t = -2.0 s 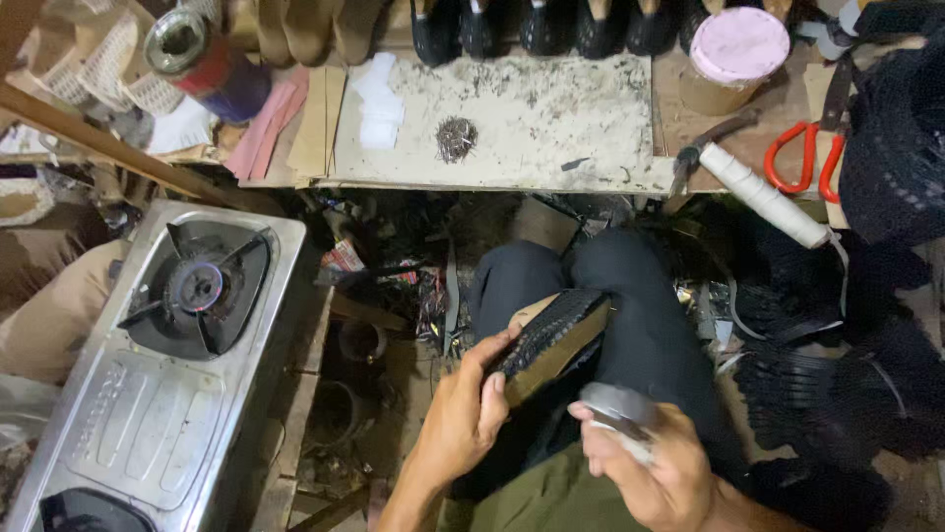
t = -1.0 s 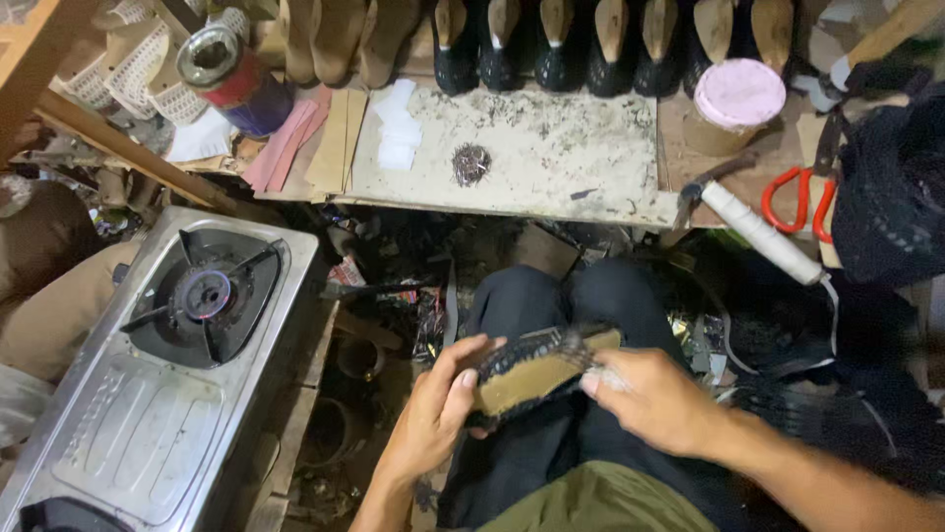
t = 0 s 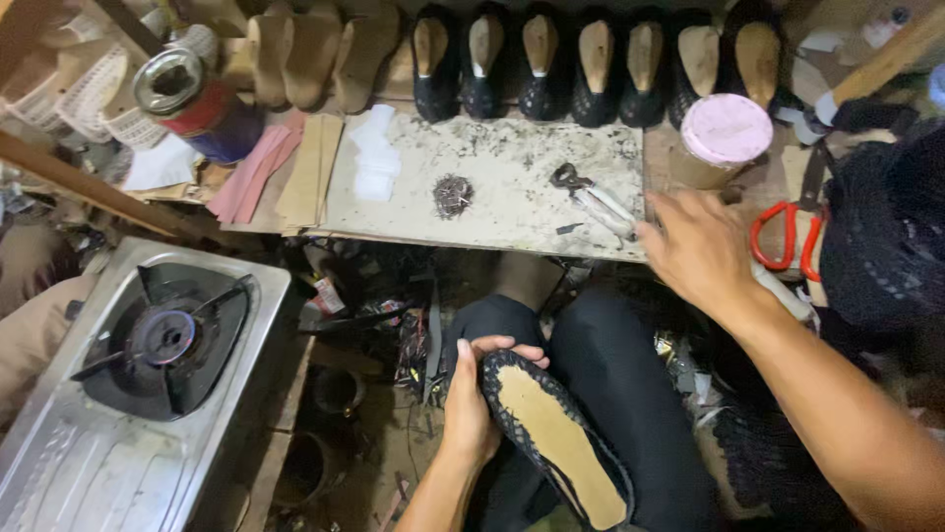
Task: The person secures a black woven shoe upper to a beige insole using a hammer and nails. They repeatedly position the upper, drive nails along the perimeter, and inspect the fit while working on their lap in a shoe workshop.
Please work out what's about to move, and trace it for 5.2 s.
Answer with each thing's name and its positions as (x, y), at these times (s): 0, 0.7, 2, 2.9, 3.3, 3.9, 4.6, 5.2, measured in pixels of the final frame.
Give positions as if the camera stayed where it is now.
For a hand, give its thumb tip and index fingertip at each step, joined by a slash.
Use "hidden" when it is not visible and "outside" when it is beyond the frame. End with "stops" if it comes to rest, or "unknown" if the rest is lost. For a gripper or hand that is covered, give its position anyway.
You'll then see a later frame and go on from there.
black woven shoe on a wooden last with beige insole: (558, 439) (580, 420) (580, 427) (579, 427) (580, 451) (574, 473) (554, 430) (556, 433)
hammer with white-wrapped handle: (777, 290) (693, 389) (665, 336) (648, 361) (778, 395) (713, 275) (731, 260) (731, 260)
left hand: (462, 345)/(509, 346) (550, 289)/(584, 319) (555, 295)/(588, 328) (543, 290)/(591, 305) (538, 342)/(589, 367) (524, 360)/(575, 383) (440, 327)/(494, 312) (481, 322)/(531, 308)
right hand: (641, 231)/(652, 198) (675, 384)/(682, 385) (650, 361)/(650, 332) (649, 386)/(654, 361) (744, 426)/(729, 381) (709, 303)/(722, 264) (594, 491)/(587, 436) (574, 524)/(600, 458)

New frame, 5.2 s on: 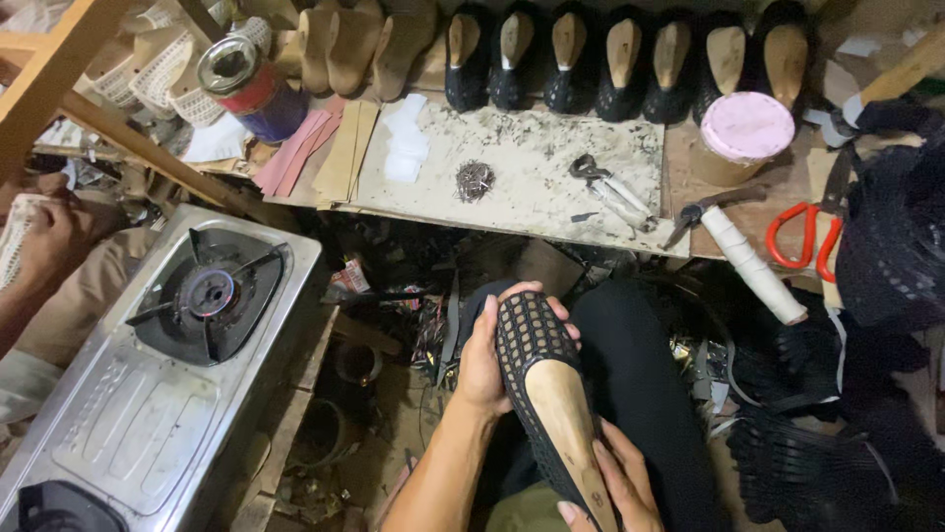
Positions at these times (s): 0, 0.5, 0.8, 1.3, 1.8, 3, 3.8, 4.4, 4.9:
black woven shoe on a wooden last with beige insole: (555, 406) (559, 430) (609, 444) (598, 436) (591, 443) (602, 426) (576, 423) (570, 428) (601, 418)
metal pincers with white-wrapped handles: (608, 188) (608, 188) (608, 188) (608, 188) (608, 188) (662, 415) (671, 373) (548, 203) (673, 441)
left hand: (490, 294)/(539, 284) (507, 318)/(549, 318) (539, 413)/(568, 348) (608, 458)/(585, 352) (602, 421)/(572, 331) (617, 395)/(586, 320) (577, 381)/(552, 314) (573, 390)/(544, 316) (613, 420)/(583, 337)
right hand: (568, 499)/(598, 438) outside/(611, 531) (607, 482)/(615, 374) (607, 436)/(613, 360) (634, 364)/(631, 338) (662, 435)/(654, 432) (659, 391)/(663, 396) (549, 216)/(551, 217) (671, 457)/(670, 471)

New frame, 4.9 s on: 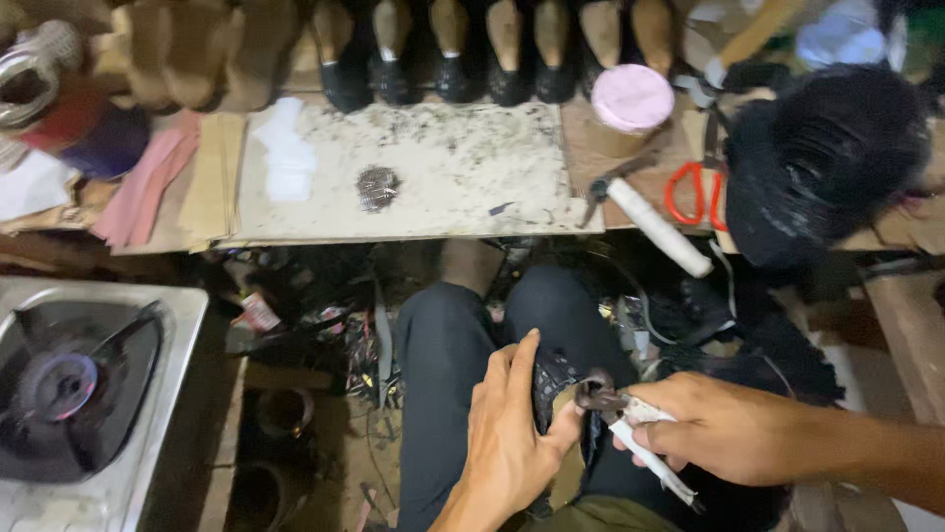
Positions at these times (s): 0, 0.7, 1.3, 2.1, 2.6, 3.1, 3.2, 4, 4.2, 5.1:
black woven shoe on a wooden last with beige insole: (561, 414) (599, 419) (559, 427) (556, 433) (572, 436) (567, 431) (570, 426) (573, 441) (571, 440) (574, 431)
metal pincers with white-wrapped handles: (632, 420) (674, 408) (593, 398) (608, 424) (624, 382) (586, 404) (586, 400) (660, 414) (644, 482) (626, 455)
left hand: (573, 412)/(527, 336) (619, 425)/(575, 340) (567, 395)/(537, 315) (544, 428)/(507, 436) (561, 460)/(526, 461) (543, 473)/(511, 479) (541, 488)/(523, 478) (581, 456)/(562, 372) (570, 441)/(550, 354) (577, 429)/(557, 344)
right hand: (635, 440)/(636, 451) (689, 434)/(703, 447) (579, 411)/(576, 391) (598, 455)/(585, 413) (602, 452)/(591, 362) (571, 451)/(559, 372) (575, 446)/(563, 368) (636, 467)/(616, 422) (652, 500)/(620, 483) (607, 460)/(596, 457)

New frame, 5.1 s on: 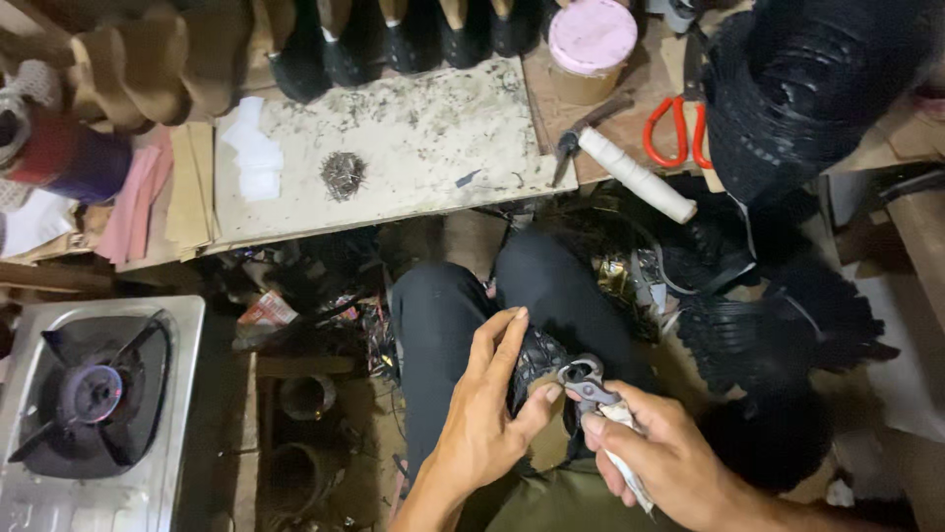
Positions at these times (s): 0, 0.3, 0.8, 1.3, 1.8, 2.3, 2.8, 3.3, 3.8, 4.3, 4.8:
black woven shoe on a wooden last with beige insole: (543, 396) (568, 384) (556, 393) (565, 487) (572, 512) (570, 445) (477, 399) (538, 336) (512, 343) (514, 350) (507, 370)
metal pincers with white-wrapped handles: (608, 414) (636, 407) (618, 379) (653, 529) outside (718, 495) (647, 476) (638, 468) (630, 460) stops
left hand: (548, 393)/(521, 311) (575, 392)/(546, 309) (565, 381)/(536, 303) (578, 530)/(479, 429) outside/(495, 465) (557, 453)/(499, 371) (453, 416)/(478, 355) (443, 359)/(427, 314) (483, 343)/(495, 332) (490, 343)/(502, 330) (483, 352)/(496, 344)
right hand: (586, 420)/(578, 417) (637, 423)/(614, 414) (597, 395)/(591, 387) (633, 512)/(632, 474) (664, 525)/(658, 496) (684, 494)/(676, 480) (670, 489)/(639, 446) (560, 417)/(578, 339) (563, 421)/(547, 372) (564, 423)/(551, 376) (549, 459)/(536, 383)

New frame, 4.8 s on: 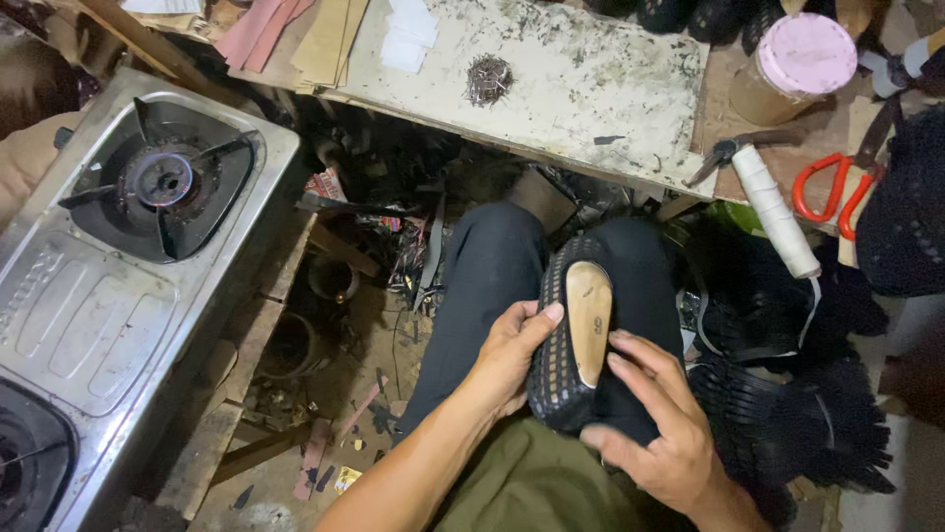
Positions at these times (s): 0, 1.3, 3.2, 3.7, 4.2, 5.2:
black woven shoe on a wooden last with beige insole: (573, 334) (562, 364) (525, 364) (603, 388) (588, 389) (586, 389)
left hand: (552, 308)/(559, 309) (548, 370)/(552, 341) (504, 321)/(529, 325) (557, 333)/(568, 356) (597, 399)/(609, 297) (594, 425)/(579, 310)
right hand: (587, 430)/(611, 356) (619, 385)/(605, 351) outside (597, 439)/(672, 366) (598, 378)/(604, 292) (627, 420)/(624, 373)

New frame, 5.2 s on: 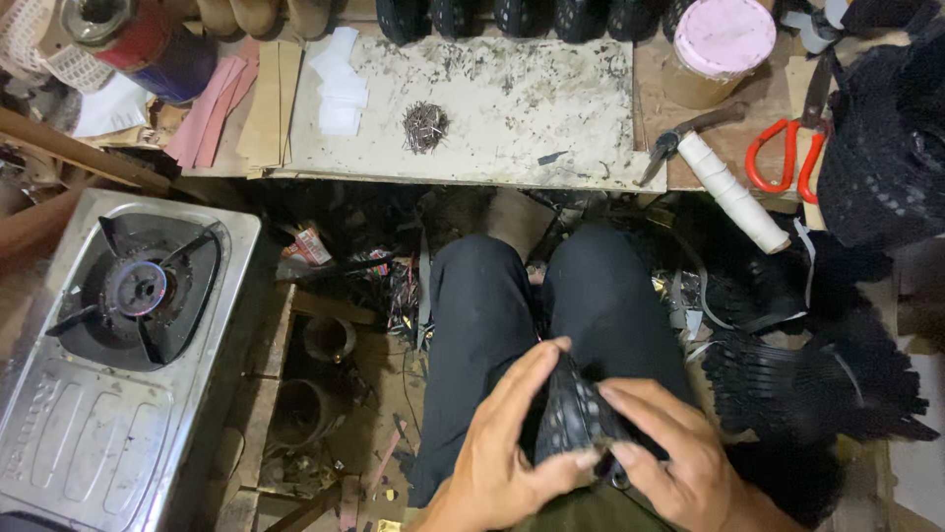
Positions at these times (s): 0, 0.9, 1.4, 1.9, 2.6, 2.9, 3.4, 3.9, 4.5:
black woven shoe on a wooden last with beige insole: (573, 418) (584, 452) (574, 436) (545, 407) (561, 401) (580, 403) (611, 395) (578, 401) (591, 403)
metal pincers with white-wrapped handles: hidden hidden hidden hidden (651, 466) (648, 417) (707, 403) (625, 384) (647, 372)
left hand: (584, 457)/(545, 343) (586, 493)/(561, 377) (582, 475)/(549, 362) (544, 404)/(507, 316) (563, 371)/(531, 288) (592, 385)/(558, 294) (625, 405)/(603, 309) (586, 359)/(568, 290) (599, 372)/(582, 296)
right hand: (623, 440)/(612, 390) (634, 477)/(621, 422) (619, 464)/(608, 408) (617, 473)/(619, 423) (646, 481)/(644, 475) (654, 447)/(626, 438) (705, 420)/(663, 390) (607, 388)/(601, 351) (655, 394)/(637, 344)

